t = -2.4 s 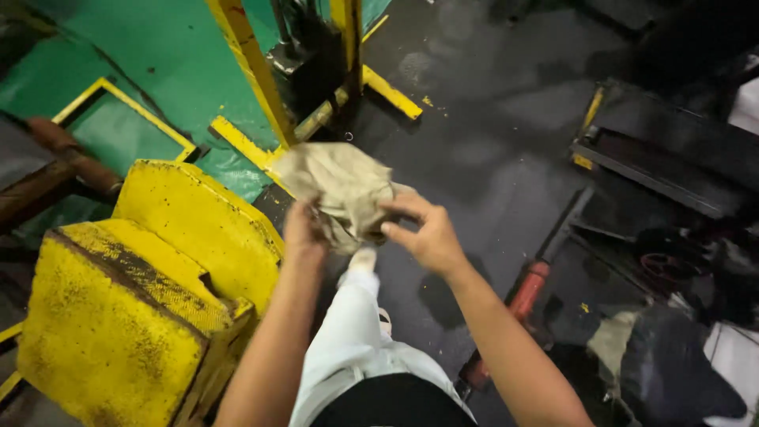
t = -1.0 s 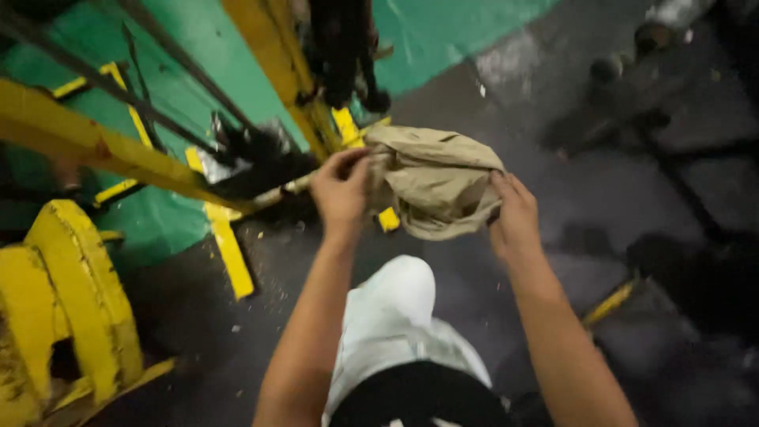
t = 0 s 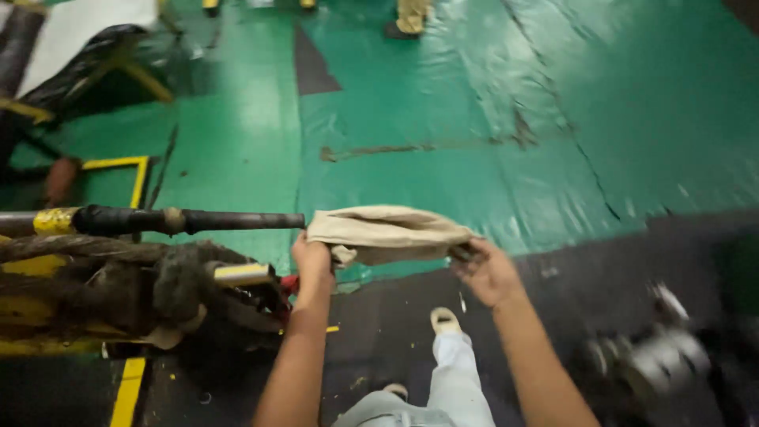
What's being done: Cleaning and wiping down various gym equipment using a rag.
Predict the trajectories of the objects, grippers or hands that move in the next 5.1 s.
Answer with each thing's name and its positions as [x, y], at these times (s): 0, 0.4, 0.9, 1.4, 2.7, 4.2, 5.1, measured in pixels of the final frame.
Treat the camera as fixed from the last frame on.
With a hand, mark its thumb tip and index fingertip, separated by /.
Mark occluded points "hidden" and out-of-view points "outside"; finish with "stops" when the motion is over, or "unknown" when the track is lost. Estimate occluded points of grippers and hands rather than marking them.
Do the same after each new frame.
beige cloth rag: [389, 232] [390, 179] [339, 121] [303, 90] [144, 275] [90, 264] [105, 239]
left hand: [324, 228]/[327, 220] [373, 172]/[358, 156] [298, 128]/[296, 115] [274, 160]/[253, 174] [317, 209]/[311, 247] [216, 267]/[167, 222] outside
right hand: [474, 240]/[460, 235] [430, 166]/[419, 176] [349, 113]/[320, 115] [315, 131]/[269, 116] outside outside [32, 241]/[19, 270]

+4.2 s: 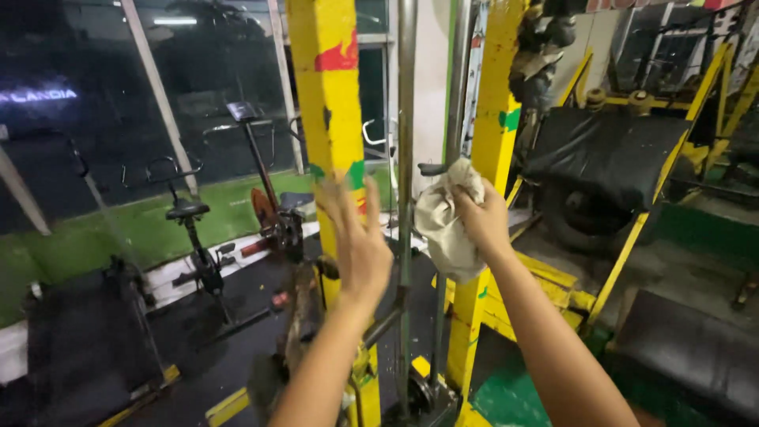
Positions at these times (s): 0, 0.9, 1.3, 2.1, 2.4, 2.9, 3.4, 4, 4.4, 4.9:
beige cloth rag: [448, 222] [463, 235] [458, 200] [379, 102] [365, 75] [367, 121] [348, 80] [342, 61] outside [362, 72]
left hand: [371, 227]/[353, 177] [373, 91]/[382, 123] [365, 103]/[373, 130] [398, 149]/[380, 135] [364, 139]/[386, 152] [391, 129]/[356, 110] [364, 145]/[364, 131] [362, 140]/[372, 140] [387, 133]/[395, 145] [377, 139]/[381, 139]
right hand: [454, 188]/[455, 182] [472, 208]/[463, 202] [473, 177]/[465, 167] [383, 80]/[413, 46] [366, 34]/[376, 22] [370, 95]/[379, 93] [357, 44]/[379, 43] [363, 2]/[382, 11] outside [369, 26]/outside

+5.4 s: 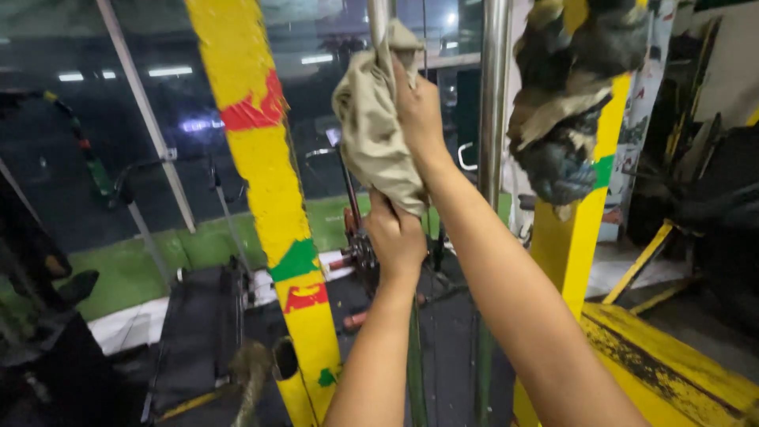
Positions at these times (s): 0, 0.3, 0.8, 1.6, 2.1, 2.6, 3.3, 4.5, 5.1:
beige cloth rag: [375, 125] [367, 133] [367, 199] [406, 404] outside outside outside [408, 260] [421, 151]
left hand: [396, 188]/[393, 178] [385, 186]/[386, 180] [396, 200]/[372, 192] outside/[412, 423] outside outside outside [432, 284]/[412, 276] [450, 181]/[416, 172]
right hand: [397, 67]/[385, 82] [390, 93]/[385, 87] [386, 174]/[391, 182] [406, 395]/[406, 371] outside outside outside [425, 262]/[424, 243] [434, 99]/[416, 126]

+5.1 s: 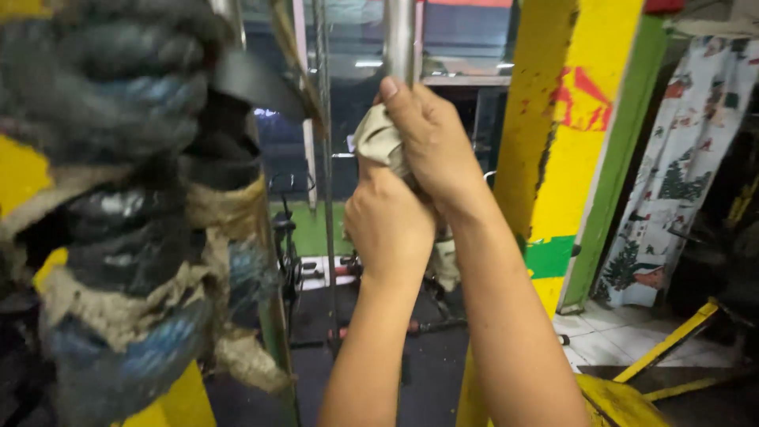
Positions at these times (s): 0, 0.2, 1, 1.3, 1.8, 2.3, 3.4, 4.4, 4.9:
beige cloth rag: [382, 140] [388, 135] [403, 203] [414, 242] [427, 288] [423, 312] outside outside outside
left hand: [416, 177]/[382, 164] [414, 166]/[387, 151] [424, 227]/[405, 224] [436, 264]/[415, 259] [450, 302]/[427, 290] [441, 325]/[422, 314] outside outside outside
right hand: [389, 86]/[376, 114] [388, 87]/[388, 109] [396, 186]/[409, 180] [407, 224]/[421, 215] [422, 274]/[435, 267] [413, 300]/[425, 288] outside outside outside

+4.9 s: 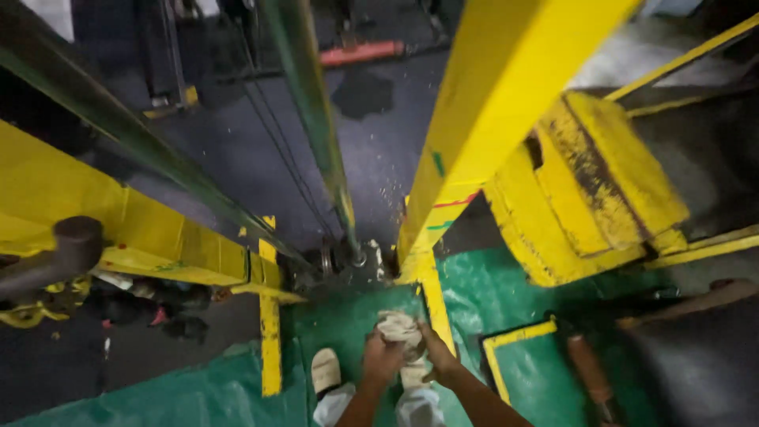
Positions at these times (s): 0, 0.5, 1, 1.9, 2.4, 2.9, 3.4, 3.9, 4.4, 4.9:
beige cloth rag: [400, 332] [447, 155] [444, 90] [433, 84] [434, 70] [440, 61] [438, 57] [444, 40] outside [443, 6]
left hand: [405, 340]/[400, 322] [437, 151]/[417, 117] [455, 57]/outside outside outside outside outside outside outside outside
right hand: [419, 321]/[410, 327] [499, 124]/[510, 95] [481, 51]/outside [464, 1]/outside outside outside outside outside outside outside

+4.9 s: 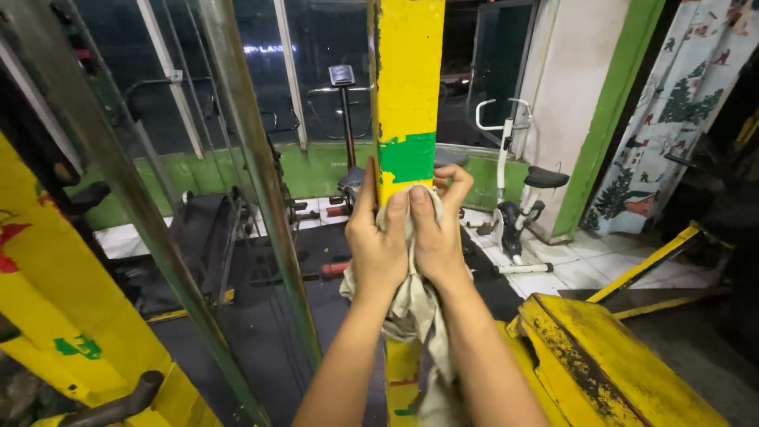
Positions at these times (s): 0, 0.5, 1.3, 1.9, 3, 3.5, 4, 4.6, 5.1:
beige cloth rag: [412, 291] [410, 279] [422, 274] [420, 205] [419, 278] [414, 311] [419, 379] outside outside
left hand: [401, 192]/[372, 160] [390, 179]/[367, 151] [393, 181]/[377, 159] [409, 73]/[369, 45] [400, 163]/[385, 130] [401, 207]/[376, 162] [415, 292]/[383, 249] outside outside
right hand: [420, 192]/[441, 169] [411, 181]/[429, 165] [398, 169]/[437, 140] [432, 69]/[441, 49] [431, 157]/[441, 135] [427, 200]/[437, 166] [429, 290]/[423, 255] outside outside

